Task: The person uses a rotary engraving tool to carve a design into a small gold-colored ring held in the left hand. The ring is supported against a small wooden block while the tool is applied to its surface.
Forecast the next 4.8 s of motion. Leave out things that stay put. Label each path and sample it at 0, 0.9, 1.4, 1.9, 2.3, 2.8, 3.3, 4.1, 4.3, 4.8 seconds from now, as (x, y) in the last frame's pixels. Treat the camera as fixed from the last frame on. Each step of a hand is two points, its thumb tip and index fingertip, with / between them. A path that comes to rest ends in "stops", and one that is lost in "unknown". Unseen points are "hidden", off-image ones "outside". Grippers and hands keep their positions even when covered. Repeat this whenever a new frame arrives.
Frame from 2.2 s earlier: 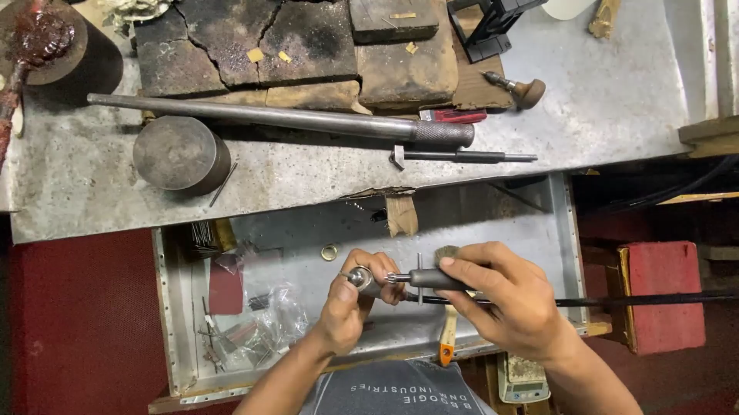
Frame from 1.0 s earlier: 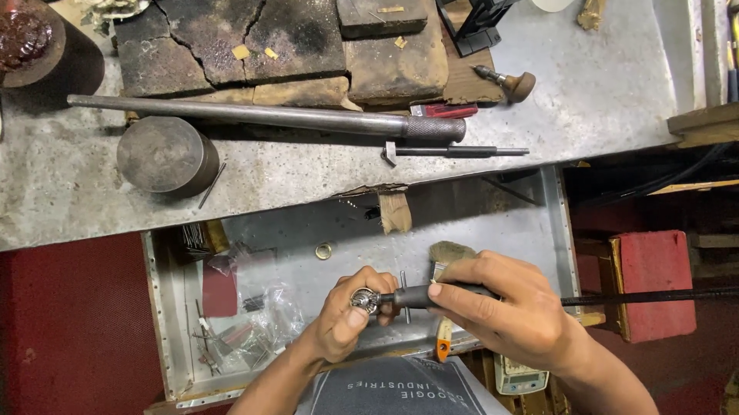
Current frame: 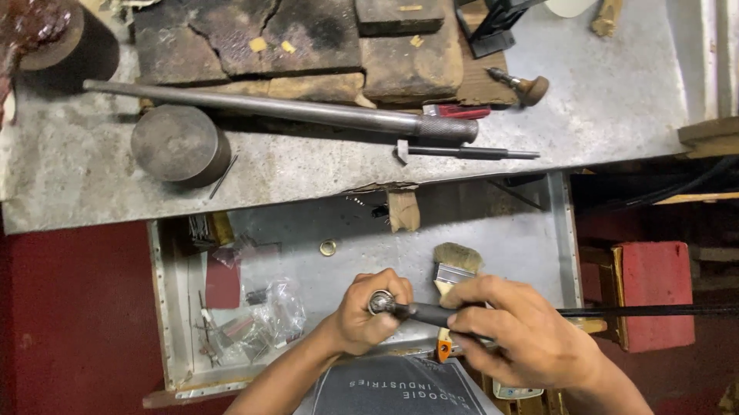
silver rotary tool handpiece: (382, 303) (406, 314) (411, 314) (411, 316) (425, 297) (435, 278) (487, 310) (504, 282) (501, 280) (473, 267)
black-handled chuck key: (439, 316) (466, 330) (474, 330) (474, 337) (494, 275) (509, 229) stops
gold ring: (328, 248) (328, 248) (328, 248) (328, 248) (328, 248) (328, 248) (328, 248) (347, 245) (353, 244) (380, 221)
left hand: (398, 316)/(401, 310) (427, 327)/(424, 322) (430, 325)/(429, 320) (431, 330)/(430, 318) (431, 313)/(437, 297) (416, 268)/(440, 263) (380, 276)/(376, 256) (337, 253)/(330, 246) (353, 247)/(356, 249) (386, 232)/(387, 213)
right hand: (459, 338)/(459, 319) (478, 349)/(474, 313) (480, 342)/(479, 321) (489, 356)/(475, 317) (506, 274)/(495, 269) (448, 350)/(444, 352) (477, 286)/(454, 286) (486, 277)/(484, 257) (482, 277)/(479, 254) (451, 264)/(460, 241)

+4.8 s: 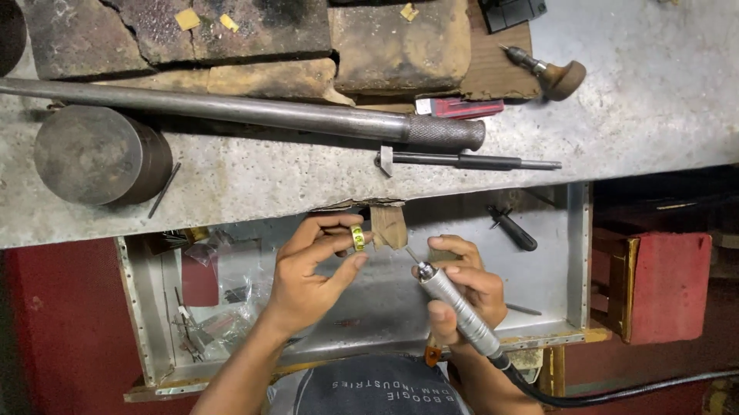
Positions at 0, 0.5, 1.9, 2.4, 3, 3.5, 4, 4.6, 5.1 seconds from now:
silver rotary tool handpiece: (461, 311) (442, 299) (447, 286) (446, 287) (447, 295) (444, 313) (436, 318) (438, 314) (449, 338)
gold ring: (358, 239) (363, 246) (364, 240) (365, 245) (370, 273) (379, 290) (374, 291) (383, 296) (377, 312)
left hand: (364, 255)/(365, 233) (371, 265)/(352, 247) (370, 261)/(357, 227) (369, 258)/(362, 234) (380, 284)/(356, 258) (375, 300)/(374, 280) (371, 297)/(368, 286) (375, 304)/(371, 293) (370, 319)/(365, 306)
right hand: (435, 306)/(449, 276) (416, 299)/(429, 268) (428, 285)/(439, 255) (429, 285)/(438, 255) (411, 299)/(428, 267) (398, 302)/(419, 289) (391, 301)/(413, 298) (391, 311)/(408, 286) (399, 322)/(425, 312)

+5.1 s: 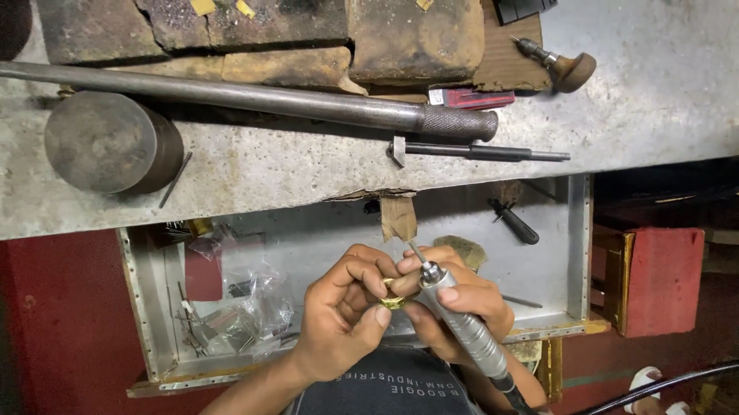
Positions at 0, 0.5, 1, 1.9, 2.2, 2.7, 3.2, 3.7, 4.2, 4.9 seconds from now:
silver rotary tool handpiece: (465, 323) (471, 332) (467, 332) (460, 307) (450, 290) (449, 283) stops
gold ring: (391, 300) (394, 302) (393, 304) (383, 271) (370, 236) stops
left hand: (385, 307)/(379, 295) (384, 305)/(394, 283) (380, 297)/(393, 283) (389, 282)/(378, 256) (374, 250)/(367, 224) (378, 246)/(374, 223) stops
right hand: (414, 309)/(442, 297) (407, 323)/(451, 308) (406, 325)/(448, 309) (421, 323)/(434, 277) (430, 283)/(442, 256) (429, 280)/(439, 254) (425, 284)/(431, 250) stops

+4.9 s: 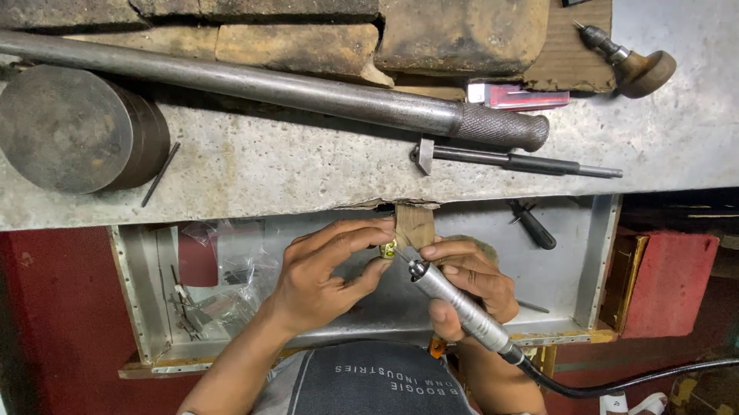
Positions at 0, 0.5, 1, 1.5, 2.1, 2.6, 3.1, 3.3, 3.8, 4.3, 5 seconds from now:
left hand: (390, 261)/(388, 235) (389, 261)/(387, 235) (389, 262)/(387, 233) (388, 262)/(387, 234) (373, 257)/(385, 230) (369, 256)/(383, 231) (370, 256)/(384, 230) (370, 256)/(385, 230) (370, 256)/(384, 230) (369, 256)/(383, 230) (387, 262)/(386, 247)

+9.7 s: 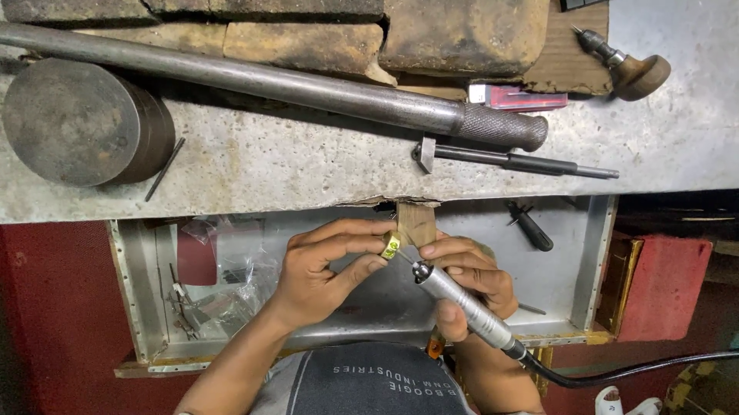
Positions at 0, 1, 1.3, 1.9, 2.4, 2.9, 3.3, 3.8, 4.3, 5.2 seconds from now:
gold ring: (391, 247) (385, 242) (383, 242) (384, 242) (384, 242) (384, 242) (386, 240) (385, 241) (380, 233) (389, 235)
left hand: (386, 263)/(388, 244) (386, 242)/(386, 228) (389, 237)/(387, 219) (389, 238)/(389, 225) (386, 238)/(388, 227) (390, 235)/(390, 224) (388, 237)/(390, 226) (387, 241)/(386, 229) (391, 254)/(389, 231) (399, 249)/(395, 228)
right hand: (449, 305)/(458, 273) (435, 309)/(445, 273) (428, 299)/(440, 272) (428, 301)/(440, 270) (428, 301)/(441, 271) (426, 298)/(439, 268) (428, 300)/(441, 269) (428, 301)/(442, 271) (436, 303)/(451, 268) (428, 294)/(444, 269)

